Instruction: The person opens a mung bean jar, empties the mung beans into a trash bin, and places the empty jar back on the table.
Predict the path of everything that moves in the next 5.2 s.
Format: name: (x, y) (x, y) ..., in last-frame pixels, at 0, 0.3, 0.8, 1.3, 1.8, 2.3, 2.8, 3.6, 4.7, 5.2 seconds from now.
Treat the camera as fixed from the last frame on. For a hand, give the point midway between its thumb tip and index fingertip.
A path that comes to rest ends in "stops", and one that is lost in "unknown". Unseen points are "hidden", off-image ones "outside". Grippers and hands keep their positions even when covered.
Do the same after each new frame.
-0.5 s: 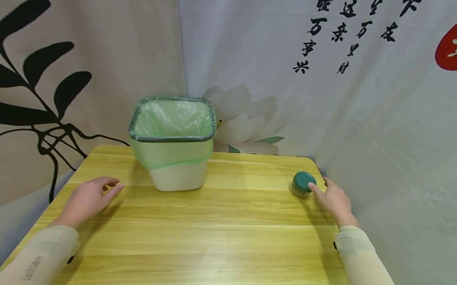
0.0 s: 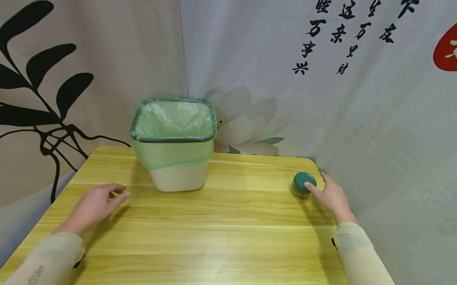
left hand: (125, 191) (129, 192) (136, 195) (141, 196) (144, 199) (150, 202) (151, 203) (153, 204) (158, 206) (160, 206)
right hand: (309, 177) (307, 176) (302, 175) (300, 176) (298, 178) (297, 178) stops

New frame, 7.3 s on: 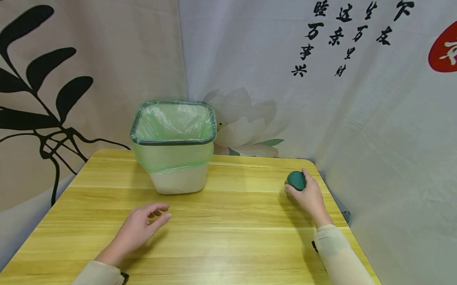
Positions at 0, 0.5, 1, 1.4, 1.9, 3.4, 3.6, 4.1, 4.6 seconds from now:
mung bean jar with green lid: (296, 183) (294, 183) (293, 182) (291, 183) (289, 183) (286, 187) (284, 187) (280, 189) (274, 192)
left hand: (167, 211) (169, 211) (170, 210) (171, 210) (174, 210) (180, 209) stops
right hand: (291, 176) (289, 176) (289, 176) (288, 175) (286, 176) (284, 179) (282, 180) (278, 182) (270, 185)

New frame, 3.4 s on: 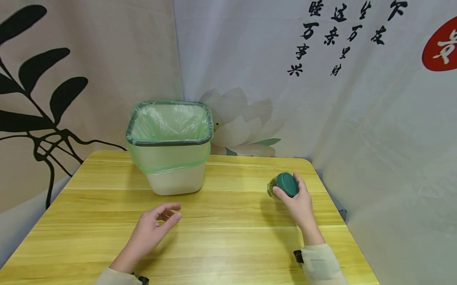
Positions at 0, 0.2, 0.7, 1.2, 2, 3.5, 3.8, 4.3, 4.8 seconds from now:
mung bean jar with green lid: (283, 186) (281, 186) (277, 188) (271, 192) (263, 196) (236, 203) (233, 205) (229, 208) (226, 210)
left hand: (177, 210) (177, 209) (177, 208) (180, 208) (185, 209) (203, 214) (206, 214) (214, 216) (217, 215)
right hand: (281, 179) (280, 179) (275, 181) (267, 184) (260, 188) (232, 195) (229, 197) (225, 200) (223, 202)

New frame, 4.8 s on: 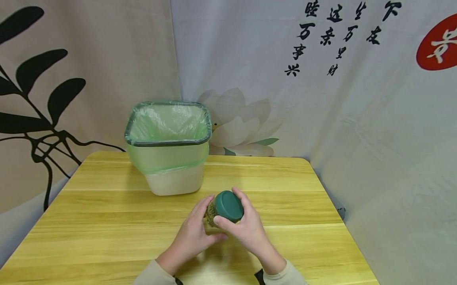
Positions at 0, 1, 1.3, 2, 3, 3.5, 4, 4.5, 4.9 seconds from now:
mung bean jar with green lid: (225, 209) (220, 212) (220, 212) (218, 211) stops
right hand: (221, 201) (214, 206) (214, 206) (219, 199) (206, 200) (208, 203) stops

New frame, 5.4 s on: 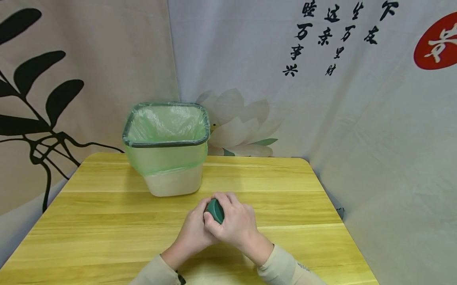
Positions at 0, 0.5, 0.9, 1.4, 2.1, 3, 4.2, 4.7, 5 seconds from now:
right hand: (207, 207) (203, 205) (209, 196) (207, 199) stops

